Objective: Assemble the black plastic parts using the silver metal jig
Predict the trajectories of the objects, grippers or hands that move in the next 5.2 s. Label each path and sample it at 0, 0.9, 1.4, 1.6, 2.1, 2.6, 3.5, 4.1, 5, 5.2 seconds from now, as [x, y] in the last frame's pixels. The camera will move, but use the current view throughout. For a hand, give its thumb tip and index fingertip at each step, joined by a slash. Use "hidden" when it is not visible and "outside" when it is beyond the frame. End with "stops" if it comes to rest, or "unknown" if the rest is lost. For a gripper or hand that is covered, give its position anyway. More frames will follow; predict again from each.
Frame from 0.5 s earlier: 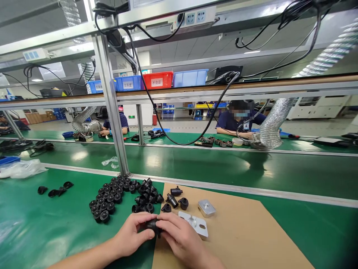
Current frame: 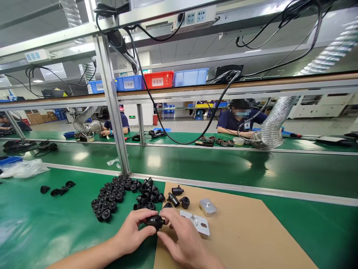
black plastic housing with stem: [159, 222] [159, 222] [159, 224] [160, 223] [163, 222] [168, 217] [161, 226] [163, 224] [159, 224] [159, 225]
round black plastic cap: hidden hidden hidden hidden hidden hidden hidden [138, 195] [152, 223] [152, 224]
left hand: [155, 230]/[157, 215] [155, 231]/[158, 218] [157, 231]/[157, 217] [159, 231]/[159, 219] [155, 227]/[159, 213] [141, 212]/[143, 198] [131, 196]/[137, 185] [139, 201]/[138, 197] [157, 230]/[161, 214] [157, 230]/[161, 214]
right hand: [163, 232]/[158, 217] [161, 226]/[160, 223] [162, 227]/[157, 221] [158, 228]/[157, 221] [165, 230]/[161, 216] [169, 219]/[168, 217] [162, 234]/[159, 223] [164, 231]/[160, 220] [166, 228]/[158, 218] [165, 228]/[157, 219]

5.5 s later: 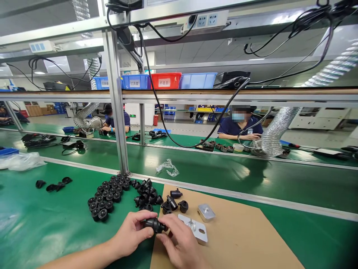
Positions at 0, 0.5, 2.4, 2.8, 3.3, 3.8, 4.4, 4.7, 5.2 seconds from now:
black plastic housing with stem: [158, 226] [158, 226] [158, 232] [161, 232] [160, 234] [167, 221] [158, 228] [161, 231] [169, 219]
round black plastic cap: [150, 223] [151, 225] hidden [153, 230] [152, 234] hidden hidden hidden hidden
right hand: [163, 232]/[157, 222] [163, 233]/[158, 223] [161, 231]/[168, 246] [165, 241]/[159, 228] [160, 239]/[159, 234] [167, 225]/[164, 212] [159, 233]/[154, 216] [158, 237]/[155, 218] [168, 220]/[162, 206]

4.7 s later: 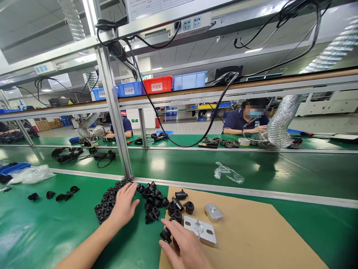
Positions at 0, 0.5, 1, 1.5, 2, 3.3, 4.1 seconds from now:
black plastic housing with stem: [166, 235] [173, 221] [170, 224] [164, 229] [162, 233] [164, 236] [161, 234]
round black plastic cap: hidden [132, 201] [154, 224] [155, 230] [156, 231] [157, 234] [154, 233]
left hand: [137, 201]/[141, 189] [131, 205]/[135, 199] [160, 239]/[157, 220] [159, 239]/[160, 221] [159, 239]/[161, 221] [163, 246]/[164, 226] [163, 244]/[162, 227]
right hand: [164, 241]/[160, 221] [171, 222]/[166, 209] [169, 230]/[166, 217] [167, 238]/[161, 224] [170, 235]/[159, 228] [168, 243]/[167, 244] [166, 240]/[158, 229]

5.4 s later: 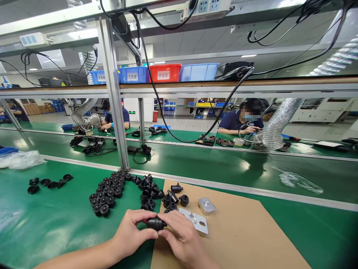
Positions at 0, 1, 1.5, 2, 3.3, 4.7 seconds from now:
black plastic housing with stem: [158, 224] [161, 219] [173, 204] [212, 198] [215, 228] [208, 232]
round black plastic cap: [151, 223] [154, 218] [168, 204] [207, 199] [216, 221] [208, 226]
slotted silver jig base: [194, 221] [194, 221] [194, 221] [204, 228] [218, 246] [217, 246]
left hand: [160, 235]/[159, 217] [153, 225]/[156, 213] [155, 227]/[159, 211] [181, 224]/[192, 208] [198, 247]/[199, 227] [199, 237]/[198, 221]
right hand: [161, 228]/[155, 221] [164, 220]/[161, 214] [181, 202]/[176, 203] [219, 195]/[216, 199] [216, 217]/[217, 223] [213, 241]/[204, 226]

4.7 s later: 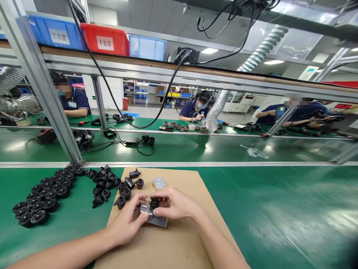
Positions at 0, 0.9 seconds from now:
slotted silver jig base: [154, 216] [146, 210]
left hand: [146, 212]/[148, 199] [146, 219]/[145, 191]
right hand: [156, 211]/[151, 202] [159, 197]/[157, 185]

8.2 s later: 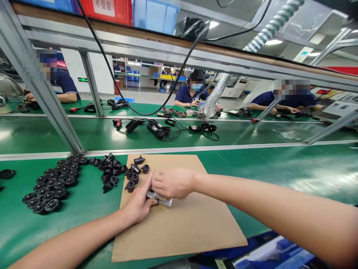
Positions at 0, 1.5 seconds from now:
square silver jig block: [159, 194] [163, 164]
left hand: [154, 200]/[152, 170] [156, 199]/[167, 192]
right hand: [166, 193]/[160, 191] [157, 166]/[157, 159]

